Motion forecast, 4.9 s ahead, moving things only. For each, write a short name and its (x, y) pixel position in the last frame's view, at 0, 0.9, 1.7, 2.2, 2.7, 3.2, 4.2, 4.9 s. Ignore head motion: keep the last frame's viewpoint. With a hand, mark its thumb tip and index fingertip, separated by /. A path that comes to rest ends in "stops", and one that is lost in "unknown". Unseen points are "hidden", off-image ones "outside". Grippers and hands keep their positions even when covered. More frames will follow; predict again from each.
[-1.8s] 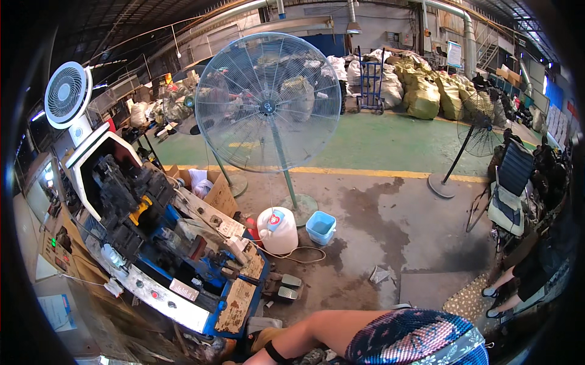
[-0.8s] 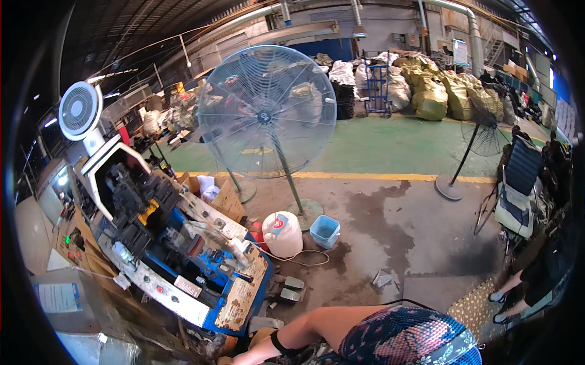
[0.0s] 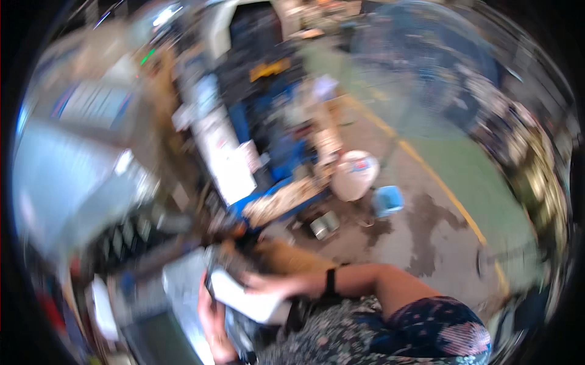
black leather shoe on a last: (249, 297) (240, 300) (242, 300) (232, 319) (153, 316) (119, 277) (121, 281) (121, 281)
black leather shoe on a last: hidden outside outside outside outside outside (139, 307) (253, 300)
left hand: (205, 289)/(207, 272) (194, 281)/(207, 267) (213, 274)/(213, 265) (184, 292)/(202, 285) (143, 321)/(127, 313) (128, 285)/(116, 284) (109, 299)/(113, 302) (210, 282)/(210, 271)
right hand: (245, 296)/(232, 275) (245, 297)/(240, 269) (217, 264)/(209, 268) (221, 313)/(194, 289) (231, 291)/(227, 290) (237, 292)/(232, 292) (231, 296)/(220, 288) (239, 283)/(244, 281)

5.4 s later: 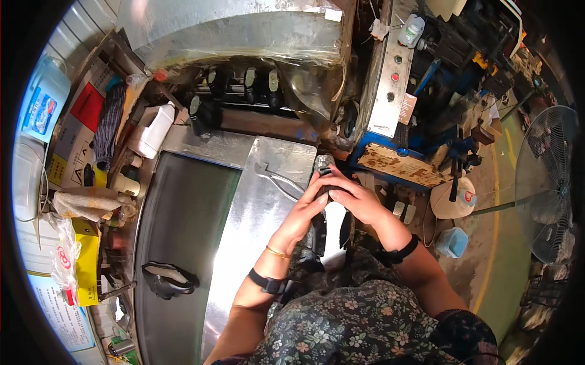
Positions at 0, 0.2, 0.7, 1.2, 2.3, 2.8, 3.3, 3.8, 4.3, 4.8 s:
black leather shoe on a last: (334, 228) (334, 226) (298, 216) (275, 250) (284, 247) (283, 246) (281, 248) (282, 248) (274, 250) (269, 158)
metal lasting pliers: (280, 181) (280, 181) (280, 181) (283, 173) (262, 188) (269, 204) (232, 193) (260, 214) (261, 176) (270, 190)
left hand: (331, 198)/(330, 180) (332, 201)/(330, 179) (310, 236)/(297, 219) (277, 257)/(271, 249) (287, 252)/(269, 244) (284, 250)/(270, 244) (282, 248)/(270, 242) (281, 245)/(270, 240) (279, 257)/(267, 247) (250, 193)/(224, 172)
right hand: (330, 196)/(320, 181) (334, 192)/(323, 187) (312, 160)/(294, 165) (288, 184)/(289, 181) (277, 199)/(290, 202) (283, 211)/(295, 215) (252, 207)/(263, 204) (275, 213)/(288, 210) (273, 190)/(285, 187) (294, 139)/(283, 136)

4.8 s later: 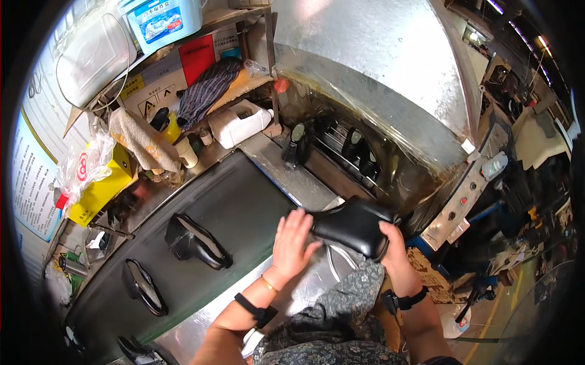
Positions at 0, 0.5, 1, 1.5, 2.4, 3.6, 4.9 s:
black leather shoe on a last: (352, 227) (329, 160) stops
black leather shoe on a last: (197, 241) (197, 241) (193, 240) (316, 274) (378, 306) (376, 293) (369, 301)
left hand: (317, 245)/(310, 217) (310, 245)/(295, 227) (210, 248)/(198, 250) (292, 302)/(284, 284) (383, 282)/(385, 257) (364, 257)/(369, 251) (385, 267)/(384, 257)
right hand: (383, 224)/(371, 215) (325, 178)/(330, 169) (400, 308)/(398, 307) (365, 247)/(368, 225) (385, 308)/(382, 306) (385, 298)/(385, 288) (401, 263)/(387, 254)

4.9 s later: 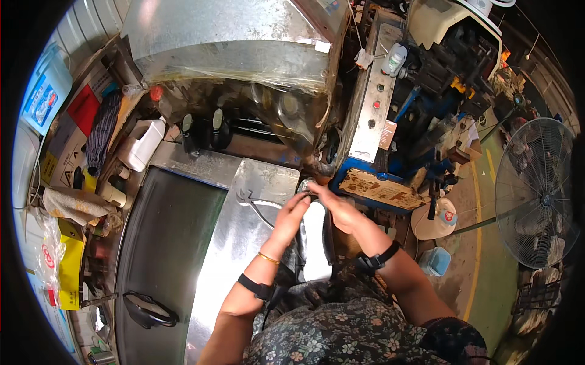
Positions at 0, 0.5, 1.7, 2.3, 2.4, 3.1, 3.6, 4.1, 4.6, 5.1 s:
black leather shoe on a last: (315, 239) (317, 237) (262, 131) (238, 135) stops
black leather shoe on a last: (150, 310) (150, 310) (150, 310) (151, 289) (161, 278) (311, 249) (310, 244) (318, 249) (321, 241) (320, 242)
left hand: (309, 200)/(307, 191) (309, 203)/(307, 191) (217, 304)/(209, 298) (165, 298)/(164, 301) (175, 295)/(175, 294) (315, 223)/(298, 191) (312, 216)/(298, 191) (302, 216)/(291, 199) (310, 213)/(297, 196) (313, 215)/(300, 197)
right hand: (323, 189)/(308, 187) (318, 204)/(311, 191) (261, 134)/(267, 123) (344, 245)/(341, 242) (333, 232)/(329, 229) (308, 211)/(301, 195) (315, 227)/(314, 212) (328, 219)/(313, 220) (335, 233)/(336, 215) (346, 258)/(348, 254)

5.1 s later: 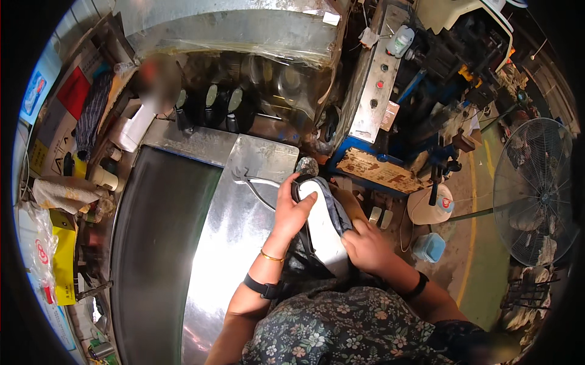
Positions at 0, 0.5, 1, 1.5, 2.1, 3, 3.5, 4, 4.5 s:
black leather shoe on a last: (323, 225) (320, 226) (316, 227) (314, 223) (309, 223) (315, 233) (315, 228) (330, 232) (353, 254)
left hand: (314, 195)/(300, 176) (311, 196)/(296, 177) (305, 198)/(291, 178) (305, 198)/(290, 180) (284, 205)/(280, 207) (307, 181)/(308, 175) (310, 181)/(313, 173) (331, 205)/(329, 177) (284, 234)/(284, 225)
right hand: (347, 241)/(350, 238) (338, 217)/(337, 214) (348, 220)/(339, 216) (315, 207)/(317, 203) (307, 226)/(323, 202) (330, 173)/(313, 172) (319, 183)/(307, 174) (347, 180)/(333, 172) (400, 244)/(384, 239)

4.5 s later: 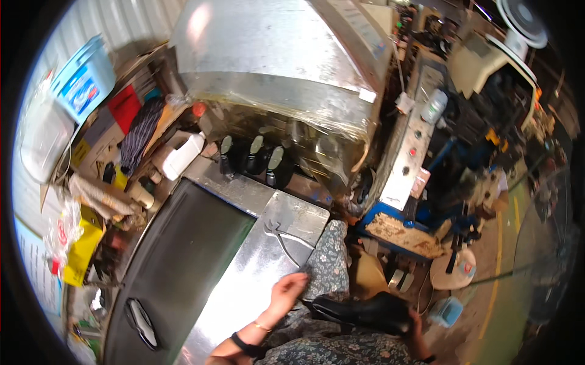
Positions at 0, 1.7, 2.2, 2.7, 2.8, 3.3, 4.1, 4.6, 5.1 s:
black leather shoe on a last: (364, 312) (303, 174) stops
black leather shoe on a last: (142, 323) (271, 266) (347, 304) (348, 300) (350, 301) (347, 288) (344, 289) (329, 285) (335, 292)
left hand: (305, 286)/(306, 278) (274, 303)/(257, 287) (332, 277)/(332, 242) (340, 282)/(328, 247) (342, 285)/(330, 252) (328, 256)/(325, 237) (331, 264)/(327, 246) (304, 270)/(303, 265) (333, 248)/(336, 243)
right hand: (411, 308)/(398, 301) (299, 230)/(301, 210) (335, 269)/(333, 254) (336, 273)/(334, 257) (339, 275)/(337, 261) (345, 273)/(352, 281) (342, 289)/(344, 271) (328, 286)/(344, 265) (356, 240)/(341, 235)

